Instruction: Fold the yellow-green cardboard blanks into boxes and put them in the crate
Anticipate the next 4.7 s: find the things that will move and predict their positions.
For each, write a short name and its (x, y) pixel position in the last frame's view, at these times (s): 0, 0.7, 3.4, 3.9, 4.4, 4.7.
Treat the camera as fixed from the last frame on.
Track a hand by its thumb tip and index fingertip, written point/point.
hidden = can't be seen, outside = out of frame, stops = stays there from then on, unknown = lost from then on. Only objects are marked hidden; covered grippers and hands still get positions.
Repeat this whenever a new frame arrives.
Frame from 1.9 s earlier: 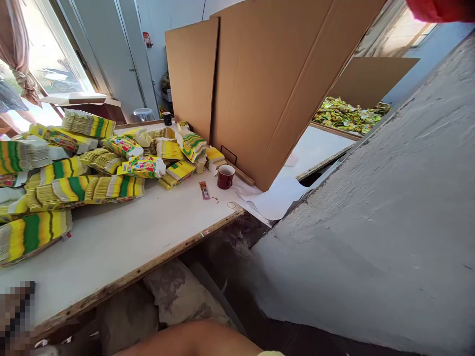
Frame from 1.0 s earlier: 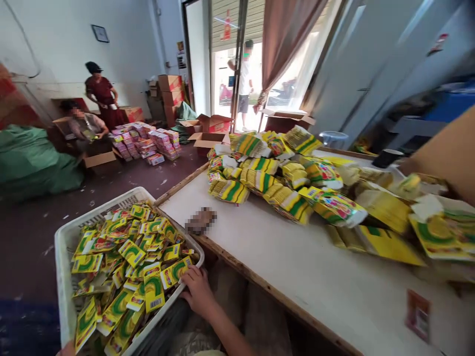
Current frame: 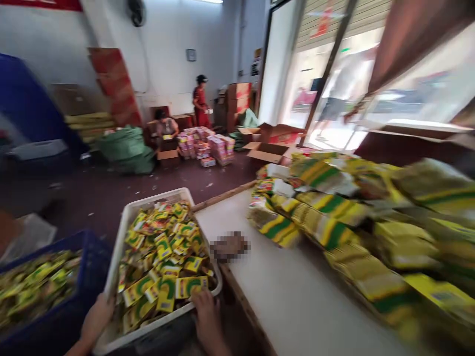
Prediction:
white crate filled with yellow-green boxes: (160, 265) (173, 265) (174, 274) (155, 231) (156, 223) (157, 224)
left hand: (109, 300)/(112, 308) (118, 301)/(112, 311) unknown
right hand: (198, 313)/(188, 297) (195, 315)/(196, 308) (209, 324)/(200, 316) (175, 271)/(174, 268) (175, 262)/(175, 257) (175, 263)/(178, 258)

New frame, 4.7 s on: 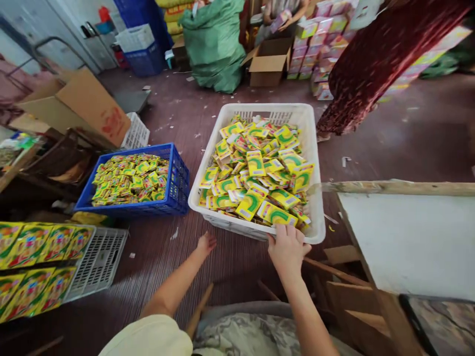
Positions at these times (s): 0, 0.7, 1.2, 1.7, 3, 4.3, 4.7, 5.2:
white crate filled with yellow-green boxes: (257, 170) (259, 170) (262, 173) (262, 172) (261, 166) (239, 194) (242, 208) (241, 209)
left hand: (209, 230)/(211, 232) (184, 186)/(185, 184) (200, 191)/(201, 185) (199, 190)/(200, 185) (214, 206)/(211, 199) (164, 217)/(153, 205) (177, 251)/(160, 235) (183, 260)/(165, 245)
right hand: (272, 234)/(277, 230) (273, 234)/(281, 232) (274, 234)/(280, 232) (273, 234)/(278, 232) (303, 233)/(312, 230) (243, 272)/(258, 252) (285, 282)/(289, 260) (295, 281)/(300, 257)

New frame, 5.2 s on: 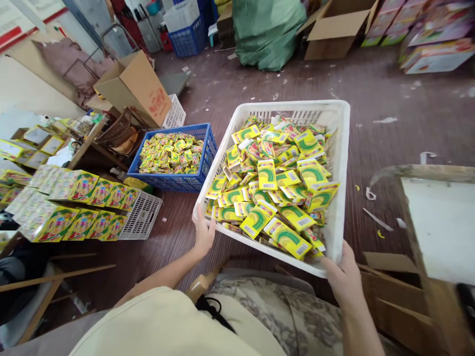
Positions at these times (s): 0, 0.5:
left hand: (212, 218)/(198, 205) (197, 200)/(190, 189)
right hand: (318, 253)/(329, 236) (296, 251)/(310, 234)

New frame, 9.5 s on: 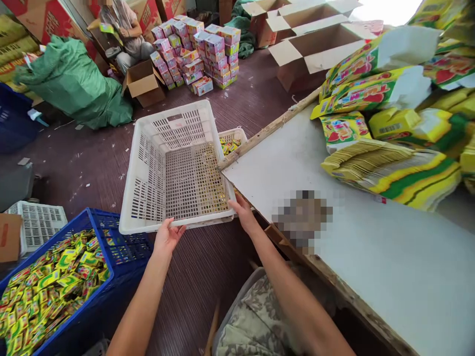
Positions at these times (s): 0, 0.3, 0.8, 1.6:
empty white plastic crate: (179, 166) (186, 160) (201, 146) (204, 147)
left hand: (174, 220)/(172, 217) (186, 208)/(185, 206) (208, 194)/(205, 195) (215, 220)/(218, 221)
right hand: (229, 200)/(225, 189) (235, 197)/(238, 186) (243, 198)/(247, 190) (246, 243)/(246, 241)

